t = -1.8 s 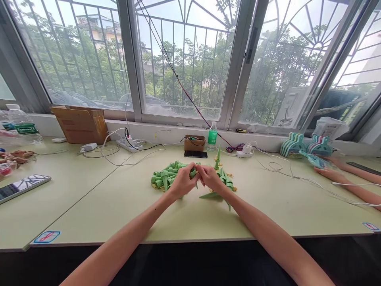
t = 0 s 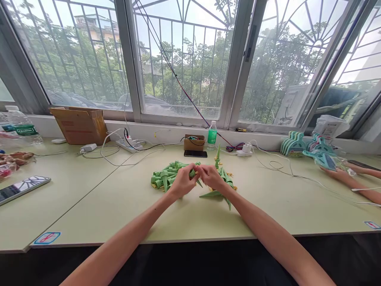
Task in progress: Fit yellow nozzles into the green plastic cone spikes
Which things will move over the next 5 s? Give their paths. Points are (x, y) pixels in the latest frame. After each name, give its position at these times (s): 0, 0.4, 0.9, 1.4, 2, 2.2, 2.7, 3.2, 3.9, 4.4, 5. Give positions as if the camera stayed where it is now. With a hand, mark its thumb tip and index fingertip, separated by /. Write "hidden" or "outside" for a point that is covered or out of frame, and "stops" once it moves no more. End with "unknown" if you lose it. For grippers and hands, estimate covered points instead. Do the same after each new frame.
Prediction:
green plastic cone spike: (195, 176) (195, 175) (195, 176) (192, 172) (191, 171) (191, 171) (189, 168) (189, 169) stops
left hand: (199, 174)/(197, 174) (200, 175)/(198, 175) (200, 174)/(198, 175) (199, 172)/(197, 171) (198, 172)/(198, 172) (197, 171)/(198, 170) (198, 167)/(196, 167) (199, 168)/(199, 166) (199, 168)/(200, 169) stops
right hand: (197, 167)/(202, 177) (197, 166)/(204, 178) (198, 165)/(203, 179) (201, 161)/(203, 173) (201, 162)/(203, 172) (201, 162)/(201, 170) (203, 160)/(205, 172) stops

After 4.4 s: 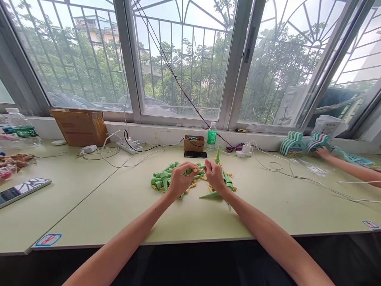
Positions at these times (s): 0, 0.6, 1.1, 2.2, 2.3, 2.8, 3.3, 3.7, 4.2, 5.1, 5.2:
green plastic cone spike: (189, 172) (188, 172) (187, 173) (187, 173) (187, 173) (189, 173) (190, 174) (190, 175) (190, 175) (197, 178) (199, 180)
left hand: (198, 170)/(199, 172) (198, 171)/(198, 172) (198, 171)/(197, 173) (198, 171)/(198, 173) (198, 171)/(198, 173) (199, 171)/(198, 172) (199, 172)/(199, 174) (199, 173)/(199, 174) (198, 174)/(199, 175) (203, 176)/(202, 171) (203, 175)/(203, 172)

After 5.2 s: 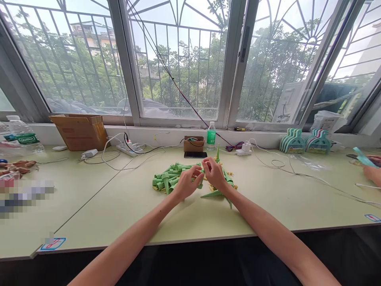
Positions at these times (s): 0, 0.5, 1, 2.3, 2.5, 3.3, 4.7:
green plastic cone spike: (199, 180) (200, 181) (202, 177) (199, 178) (199, 178) (214, 178) (213, 177)
left hand: (203, 175)/(204, 171) (202, 180)/(198, 182) (200, 180)/(201, 177) (197, 172)/(197, 175) (197, 174)/(198, 176) (198, 176)/(199, 179) (200, 177)/(200, 181)
right hand: (204, 162)/(203, 164) (202, 164)/(200, 167) (205, 162)/(207, 170) (198, 169)/(204, 175) (198, 170)/(204, 175) (209, 160)/(206, 160) (209, 160)/(207, 161)

